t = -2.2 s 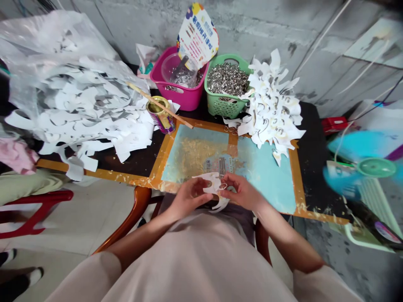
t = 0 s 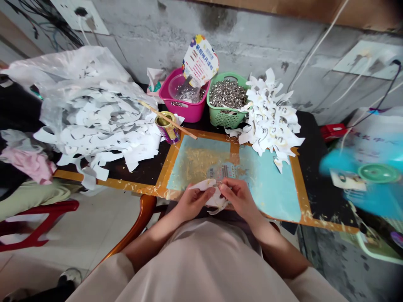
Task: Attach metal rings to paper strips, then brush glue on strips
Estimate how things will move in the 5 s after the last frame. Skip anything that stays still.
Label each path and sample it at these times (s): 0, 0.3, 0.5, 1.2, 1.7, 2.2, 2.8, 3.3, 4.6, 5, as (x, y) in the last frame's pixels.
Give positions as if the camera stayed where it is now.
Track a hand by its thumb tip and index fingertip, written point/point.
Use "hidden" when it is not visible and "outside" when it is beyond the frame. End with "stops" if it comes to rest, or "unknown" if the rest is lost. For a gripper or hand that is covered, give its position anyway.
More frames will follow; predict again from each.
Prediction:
white paper strip with metal ring: (213, 195) (211, 201) (209, 195) (206, 194) (203, 191) (210, 193) stops
left hand: (217, 189)/(210, 202) (213, 192)/(210, 201) (207, 183)/(206, 194) (195, 173)/(196, 180) (194, 188)/(189, 181) (207, 190)/(210, 189) (205, 186)/(204, 179) (205, 186)/(206, 177) (201, 201)/(210, 193) (201, 203)/(210, 196)
right hand: (218, 186)/(224, 199) (216, 183)/(219, 195) (221, 185)/(219, 194) (213, 190)/(213, 195) (220, 192)/(211, 184) (219, 194)/(215, 180) (213, 190)/(211, 191) (212, 190)/(211, 190) (219, 199)/(211, 194) (216, 185)/(216, 178)

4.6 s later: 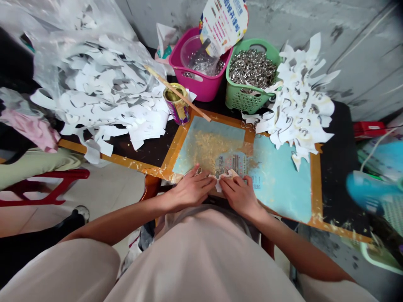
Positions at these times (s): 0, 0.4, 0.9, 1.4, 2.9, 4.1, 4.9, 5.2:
white paper strip with metal ring: (219, 183) (219, 183) (221, 185) (228, 214) (227, 180) (220, 170) (230, 173) (298, 133)
left hand: (207, 189)/(217, 183) (207, 191)/(217, 185) (218, 183)/(217, 181) (227, 204)/(215, 209) (228, 168)/(228, 170) (220, 172)/(215, 166) (224, 178)/(222, 172) (227, 173)/(230, 161)
right hand: (226, 189)/(218, 183) (225, 175)/(225, 168) (226, 181)/(226, 172) (238, 199)/(238, 200) (236, 172)/(227, 175) (228, 176)/(220, 185) (253, 173)/(242, 157) (309, 138)/(309, 126)

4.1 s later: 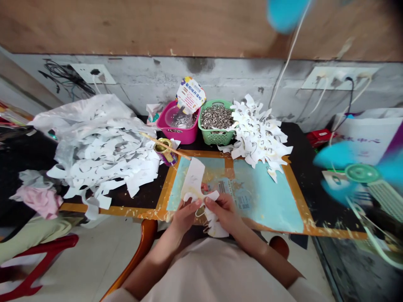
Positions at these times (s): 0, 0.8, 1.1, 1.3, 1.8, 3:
white paper strip with metal ring: (201, 197) (213, 198) (244, 158) (277, 110) hidden hidden
left hand: (200, 199)/(199, 195) (209, 203)/(208, 199) (206, 198)/(211, 188) (202, 185)/(206, 185) (176, 176)/(192, 174) (192, 185)/(196, 182)
right hand: (205, 200)/(204, 210) (229, 194)/(221, 182) (250, 161)/(249, 153) (279, 103)/(280, 99) (220, 151)/(212, 149) (218, 183)/(201, 176)

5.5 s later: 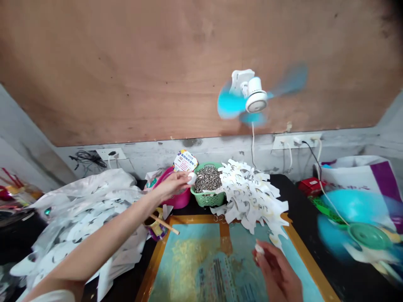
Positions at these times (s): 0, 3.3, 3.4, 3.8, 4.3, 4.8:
white earbud charging case: (191, 178) (211, 282) (219, 279) (223, 290) (223, 296) outside
small white earbud: (259, 249) hidden (234, 269) (226, 282) hidden hidden
left hand: (194, 180)/(193, 179) (223, 278)/(227, 275) (215, 282)/(219, 272) (219, 295)/(220, 283) (218, 301)/(219, 290) outside

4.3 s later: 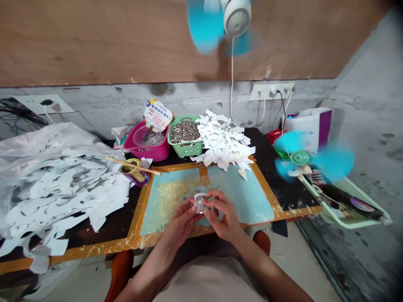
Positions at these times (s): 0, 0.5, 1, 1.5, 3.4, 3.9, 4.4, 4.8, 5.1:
white earbud charging case: (201, 203) (227, 212) (347, 212) hidden hidden hidden hidden hidden hidden
left hand: (197, 207)/(198, 202) (223, 213)/(223, 211) (231, 220)/(224, 222) (226, 210)/(217, 225) unknown
right hand: (207, 210)/(203, 206) (226, 218)/(227, 203) (351, 207)/(350, 207) (373, 219)/(343, 202) (341, 295)/(288, 275) outside outside outside outside

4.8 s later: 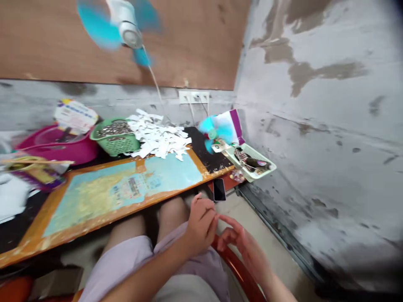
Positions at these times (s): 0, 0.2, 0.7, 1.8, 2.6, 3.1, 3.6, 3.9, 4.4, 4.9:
left hand: (214, 217)/(219, 221) (181, 193)/(186, 199) (193, 201)/(206, 199) (204, 211)/(206, 220) (203, 205)/(206, 215) (195, 198)/(192, 215) (196, 196)/(196, 209) (200, 199)/(200, 205) (192, 195)/(189, 212) (176, 188)/(174, 197)
right hand: (243, 226)/(217, 218) (230, 209)/(219, 197) (208, 201)/(204, 189) (219, 193)/(218, 207) (209, 203)/(213, 191) (226, 187)/(219, 189) (214, 191)/(220, 189) (213, 192)/(220, 187) (214, 190)/(223, 186) (235, 173)/(230, 180)

